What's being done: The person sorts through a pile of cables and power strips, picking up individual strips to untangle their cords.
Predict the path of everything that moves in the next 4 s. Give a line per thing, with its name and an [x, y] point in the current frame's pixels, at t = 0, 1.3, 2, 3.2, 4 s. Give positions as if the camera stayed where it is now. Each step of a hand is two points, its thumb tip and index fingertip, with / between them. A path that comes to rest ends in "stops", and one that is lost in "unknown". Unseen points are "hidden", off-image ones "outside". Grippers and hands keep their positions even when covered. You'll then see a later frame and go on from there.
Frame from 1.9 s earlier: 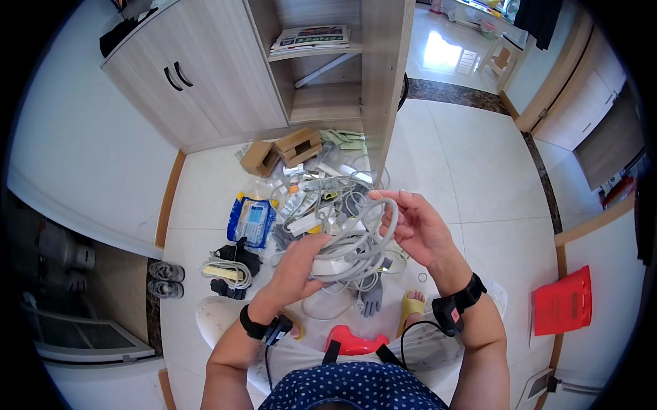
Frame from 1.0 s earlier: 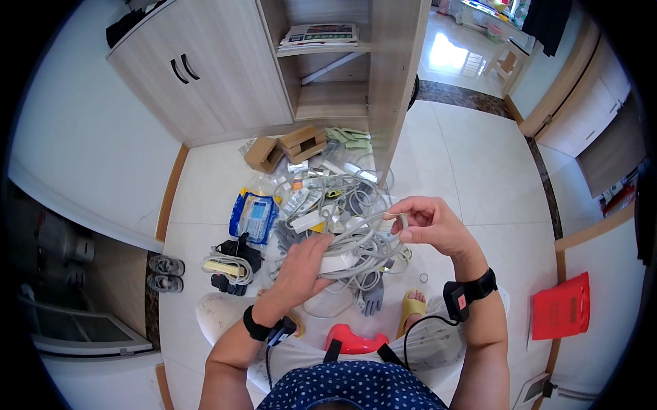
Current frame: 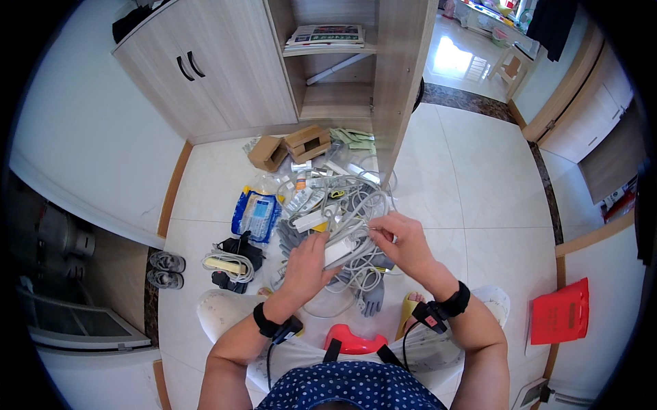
white power strip with coiled grey cord: [340, 249] [339, 241] [334, 241] [316, 261] [337, 238]
left hand: [338, 266]/[328, 234] [341, 260]/[326, 226] [336, 259]/[318, 225] [329, 274]/[311, 242] [347, 259]/[328, 221]
right hand: [375, 236]/[373, 224] [348, 267]/[342, 244] [374, 273]/[360, 259] [356, 316]/[346, 297] [330, 308]/[319, 291]

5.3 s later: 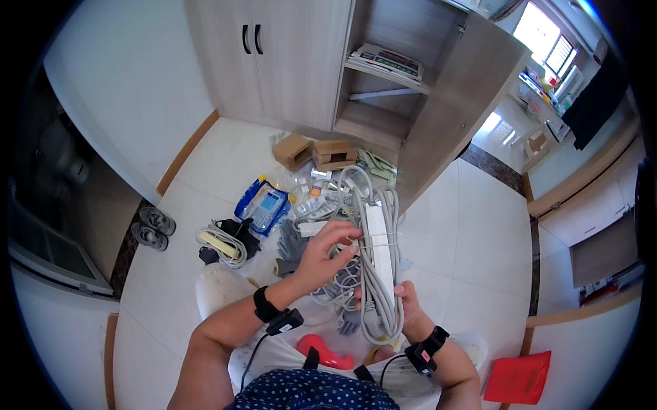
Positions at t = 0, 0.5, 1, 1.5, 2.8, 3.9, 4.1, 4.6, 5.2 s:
white power strip with coiled grey cord: [378, 249] [397, 238] [387, 240] [374, 245] [359, 230] [371, 239] [370, 238] [366, 238] [362, 238]
left hand: [355, 254]/[360, 235] [355, 253]/[357, 236] [363, 248]/[361, 231] [353, 249]/[350, 244] [362, 267]/[364, 261] [350, 249]/[350, 240] [351, 250]/[349, 242] stops
right hand: [397, 289]/[357, 276] [421, 272]/[375, 263] [410, 277]/[366, 267] [393, 283]/[361, 270] [362, 269]/[381, 236] [394, 263]/[361, 262] [393, 262]/[359, 261] [387, 261]/[355, 258] [383, 261]/[353, 260]

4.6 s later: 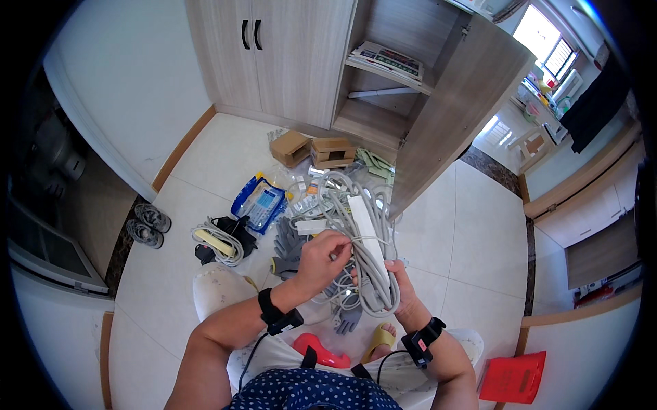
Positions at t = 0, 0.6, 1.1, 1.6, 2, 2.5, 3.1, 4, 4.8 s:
white power strip with coiled grey cord: [366, 238] [362, 238] [360, 242] [345, 230] [340, 230] [335, 225] [302, 217] [221, 230] [230, 237]
left hand: [349, 249]/[350, 241] [348, 249]/[347, 245] [346, 254]/[345, 253] [352, 244]/[348, 228] [336, 230]/[339, 222] [328, 227]/[334, 215] [289, 246]/[294, 241] [211, 240]/[214, 238] [225, 242]/[230, 240]
right hand: [387, 261]/[355, 258] [384, 261]/[353, 260] [375, 265]/[358, 252] [348, 274]/[369, 235] [336, 279]/[366, 236] [341, 271]/[357, 233] [319, 241]/[314, 236] [231, 245]/[237, 227] [259, 251]/[261, 244]

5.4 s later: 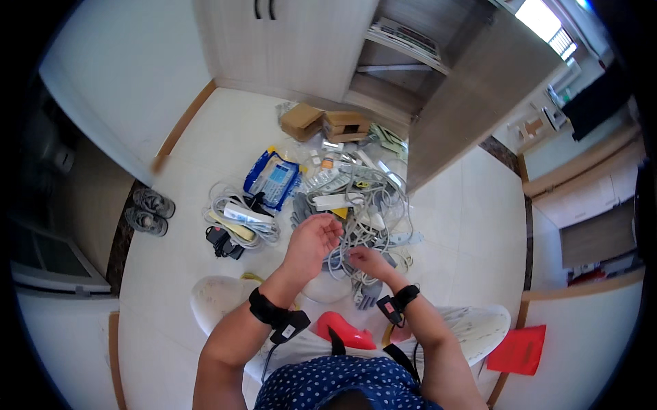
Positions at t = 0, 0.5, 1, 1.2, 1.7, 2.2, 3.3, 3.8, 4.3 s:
cream power strip with thick grey cord: [372, 217] [372, 217] [372, 217] [372, 217] [364, 217] [391, 209] [484, 191] [450, 212] [446, 227]
left hand: [325, 219]/[331, 216] [361, 218]/[365, 219] [364, 232]/[363, 234] [358, 245]/[355, 242] [356, 248]/[354, 243] [363, 246]/[361, 241] [394, 246]/[393, 238] [406, 223]/[404, 225] [444, 184]/[449, 199]
right hand: [351, 261]/[349, 253] [388, 260]/[385, 254] [372, 240]/[370, 237] [368, 230]/[371, 225] [357, 229]/[359, 206] [389, 224]/[395, 197] [466, 201]/[501, 176] [441, 206]/[451, 190] [407, 221]/[418, 198]

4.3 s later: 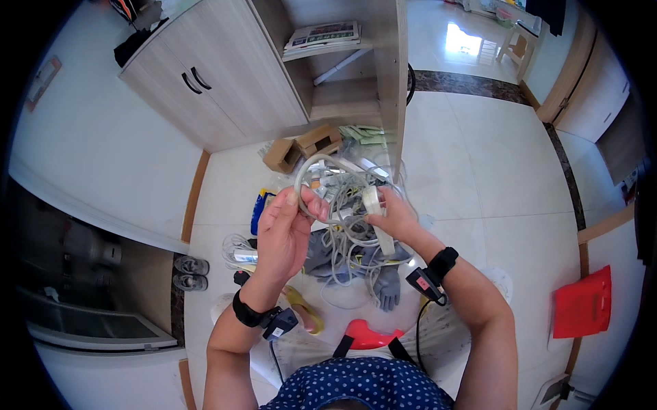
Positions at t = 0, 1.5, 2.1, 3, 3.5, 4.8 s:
cream power strip with thick grey cord: [378, 218] [294, 211] [317, 218] [304, 227] [280, 229] [317, 220]
left hand: [290, 193]/[310, 202] [251, 202]/[263, 189] [328, 222]/[322, 203] [260, 193]/[265, 191] [246, 223]/[233, 230] [314, 221]/[298, 199]
right hand: [368, 218]/[378, 190] [360, 187]/[365, 192] [354, 197]/[361, 201] [355, 221]/[364, 224] [338, 228]/[346, 225] [339, 207]/[355, 217]

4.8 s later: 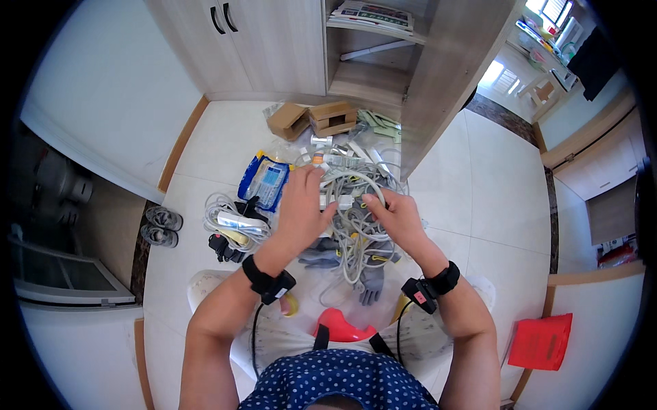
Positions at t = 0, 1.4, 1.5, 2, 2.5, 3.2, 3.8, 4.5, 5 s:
cream power strip with thick grey cord: [338, 204] [340, 214] [341, 218] [354, 229] [342, 221] [347, 222] [350, 223] [372, 224] [391, 216]
left hand: [334, 205]/[325, 178] [316, 163]/[325, 156] [332, 176]/[341, 168] [357, 204]/[366, 192] [322, 171]/[329, 158] [348, 224]/[339, 188] [363, 211]/[352, 164] [377, 229]/[372, 182] [370, 252]/[372, 224]
right hand: [367, 197]/[376, 211] [375, 219]/[376, 213] [375, 223]/[373, 221] [368, 210]/[350, 199] [371, 208]/[364, 202] [369, 226]/[362, 223] [391, 225]/[384, 214] [399, 210]/[401, 198] [433, 195]/[439, 188]

